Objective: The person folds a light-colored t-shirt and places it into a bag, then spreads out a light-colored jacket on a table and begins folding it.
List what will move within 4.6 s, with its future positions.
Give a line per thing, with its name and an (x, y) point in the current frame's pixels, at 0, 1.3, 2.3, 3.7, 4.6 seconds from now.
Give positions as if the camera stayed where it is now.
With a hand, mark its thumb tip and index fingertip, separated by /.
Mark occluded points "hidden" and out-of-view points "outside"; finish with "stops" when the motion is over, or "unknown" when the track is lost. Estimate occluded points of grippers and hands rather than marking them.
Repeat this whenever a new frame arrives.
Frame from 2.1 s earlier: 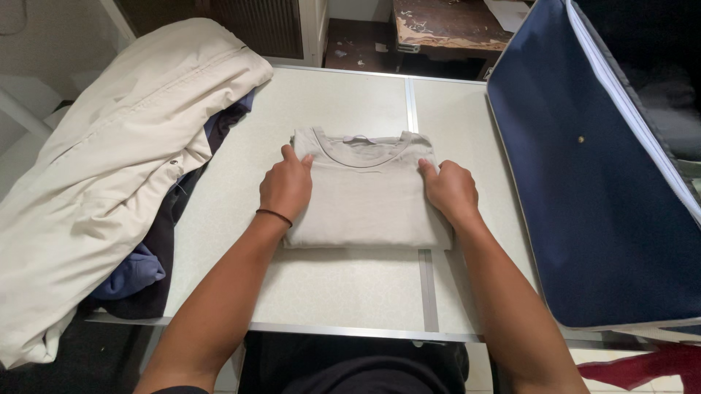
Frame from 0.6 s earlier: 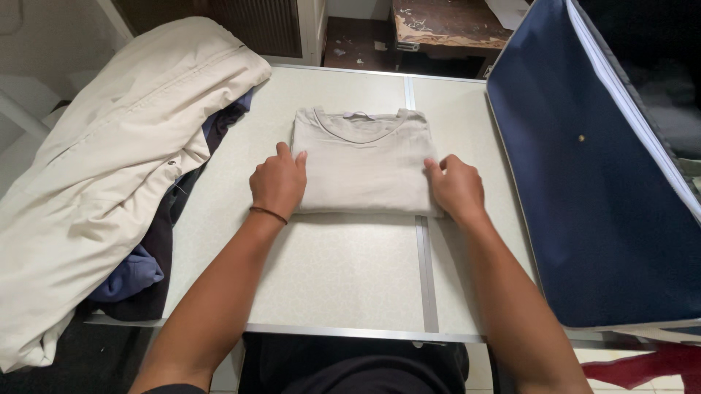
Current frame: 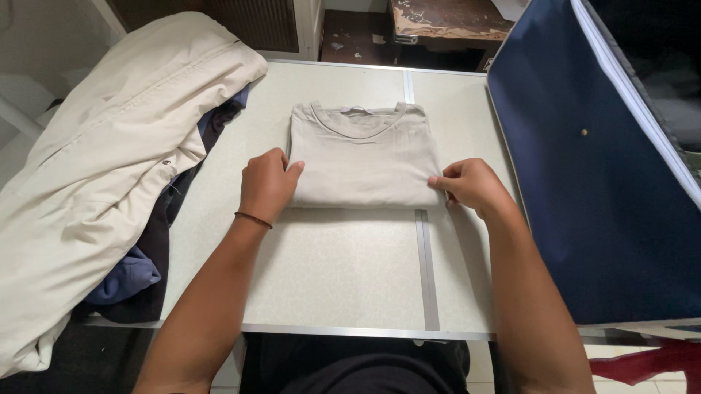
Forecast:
left hand: (302, 165)/(286, 174) (302, 173)/(282, 191) (294, 161)/(279, 153) (291, 149)/(284, 163) (297, 163)/(282, 165)
right hand: (427, 184)/(438, 189) (431, 173)/(440, 196) (431, 162)/(437, 176) (427, 157)/(437, 167) (426, 154)/(432, 176)

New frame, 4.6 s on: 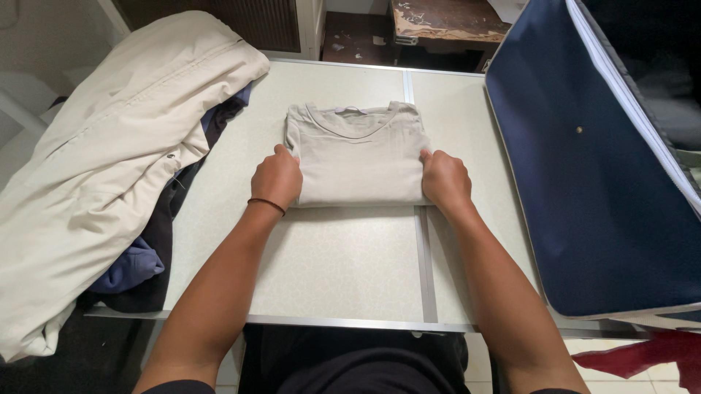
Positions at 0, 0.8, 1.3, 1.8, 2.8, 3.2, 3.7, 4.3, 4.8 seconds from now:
light grey folded t-shirt: (356, 159) (357, 166) (358, 165) (355, 170) (362, 189) stops
left hand: (296, 159)/(281, 161) (302, 162)/(282, 146) (337, 181)/(317, 146) (349, 195)/(335, 159) (350, 191)/(341, 180) (350, 194)/(336, 162) (352, 197)/(339, 162) (349, 191)/(342, 161) (346, 194)/(340, 167)
right hand: (424, 150)/(430, 172) (417, 160)/(434, 162) (380, 177)/(396, 149) (384, 180)/(394, 153) (380, 185)/(390, 172) (384, 182)/(408, 156) (395, 176)/(410, 161) (372, 190)/(388, 155) (378, 187)/(397, 147)

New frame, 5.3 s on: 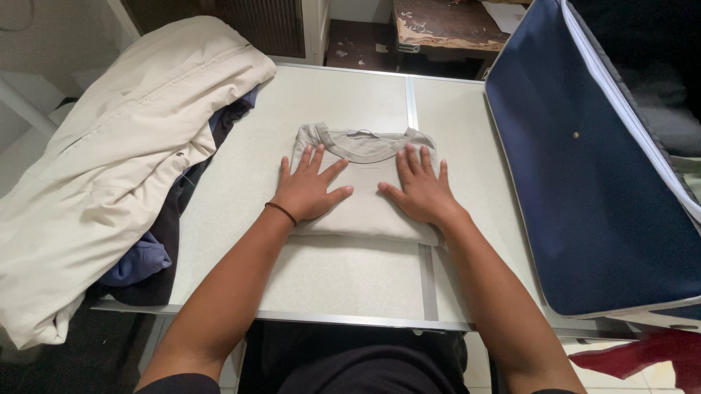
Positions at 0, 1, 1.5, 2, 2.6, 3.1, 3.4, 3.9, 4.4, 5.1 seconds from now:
light grey folded t-shirt: (365, 187) (365, 187) (365, 187) (365, 187) (365, 187) (366, 188) (361, 190) (377, 184) (387, 184) (413, 176)
left hand: (350, 192)/(344, 162) (323, 167)/(305, 141) (349, 189)/(349, 162) (352, 194)/(343, 163) (346, 223)/(332, 169) (319, 183)/(288, 177) (316, 172)/(289, 179) (324, 147)/(325, 158) (331, 139)/(332, 141) (357, 118)/(354, 115)
right hand: (380, 186)/(401, 151) (404, 175)/(429, 147) (369, 194)/(384, 159) (372, 195)/(393, 160) (389, 203)/(411, 163) (409, 188)/(438, 192) (409, 176)/(430, 182) (434, 152)/(445, 146) (454, 147)/(464, 141) (484, 129)/(492, 125)

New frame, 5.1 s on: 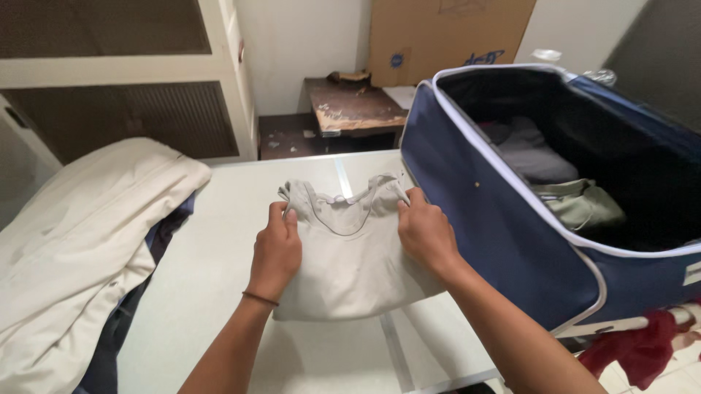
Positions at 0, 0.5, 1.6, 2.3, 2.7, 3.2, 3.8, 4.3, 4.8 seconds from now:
light grey folded t-shirt: (350, 255) (439, 207) (532, 158) (510, 160) (504, 156) (496, 154) (490, 157) (489, 155) (489, 151)
left hand: (292, 212)/(289, 209) (379, 149)/(375, 150) (501, 92)/(494, 90) (482, 113)/(465, 100) (473, 110)/(455, 100) (467, 102)/(451, 98) (497, 143)/(483, 129) (504, 165)/(489, 157) (500, 163)/(492, 156)
right hand: (401, 202)/(409, 196) (521, 131)/(526, 133) (598, 102)/(602, 103) (570, 109)/(574, 109) (570, 106)/(573, 101) (559, 104)/(561, 101) (545, 128)/(554, 122) (552, 131)/(549, 110) (568, 165)/(544, 146)

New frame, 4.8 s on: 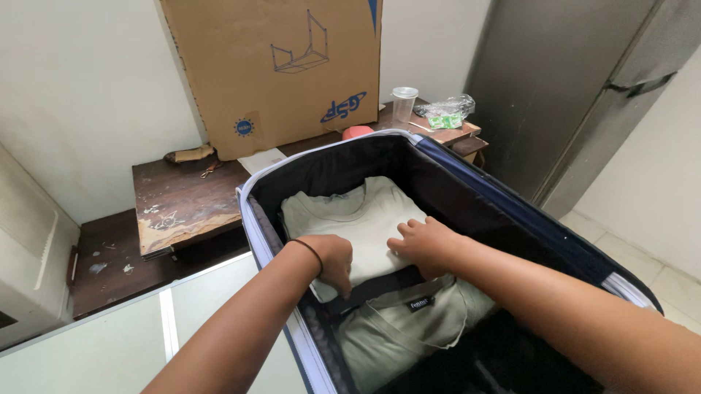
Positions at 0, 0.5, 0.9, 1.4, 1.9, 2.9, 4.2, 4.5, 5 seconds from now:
left hand: (344, 299)/(338, 281) (366, 296)/(335, 276) (356, 301)/(324, 290) (348, 269)/(337, 261) (268, 288)/(262, 248) outside outside outside outside
right hand: (428, 270)/(399, 248) (416, 265)/(399, 251) (395, 255)/(396, 226) (388, 256)/(392, 222) (345, 284)/(341, 230) outside outside outside outside

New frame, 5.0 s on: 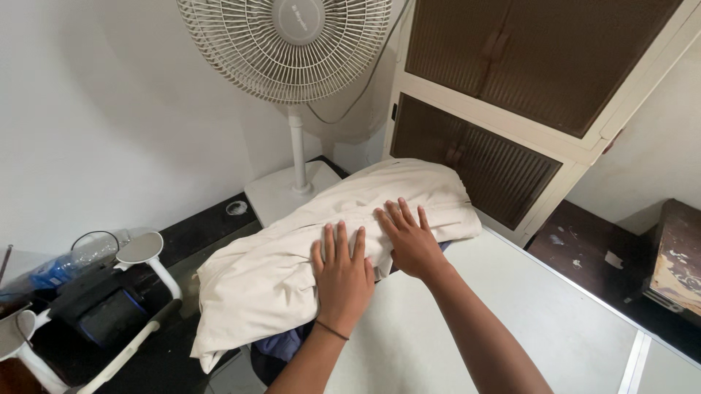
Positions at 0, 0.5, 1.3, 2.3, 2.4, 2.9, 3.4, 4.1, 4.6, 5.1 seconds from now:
cream jacket: (329, 243) (332, 245) (361, 257) (541, 363) (545, 369) (541, 371) (556, 380) (578, 389) outside (604, 378)
left hand: (368, 259)/(360, 229) (365, 253)/(366, 239) (408, 278)/(409, 266) (512, 376)/(538, 359) (506, 376)/(534, 365) (504, 388)/(522, 392) (505, 339)/(486, 343) (445, 278)/(425, 266) (440, 274)/(428, 257) (443, 330)/(446, 267)
right hand: (401, 247)/(380, 209) (412, 234)/(395, 218) (438, 269)/(437, 262) outside outside (543, 340)/(553, 314) (581, 348)/(591, 336) (581, 353)/(600, 338) (520, 350)/(522, 333) (599, 332)/(580, 325)

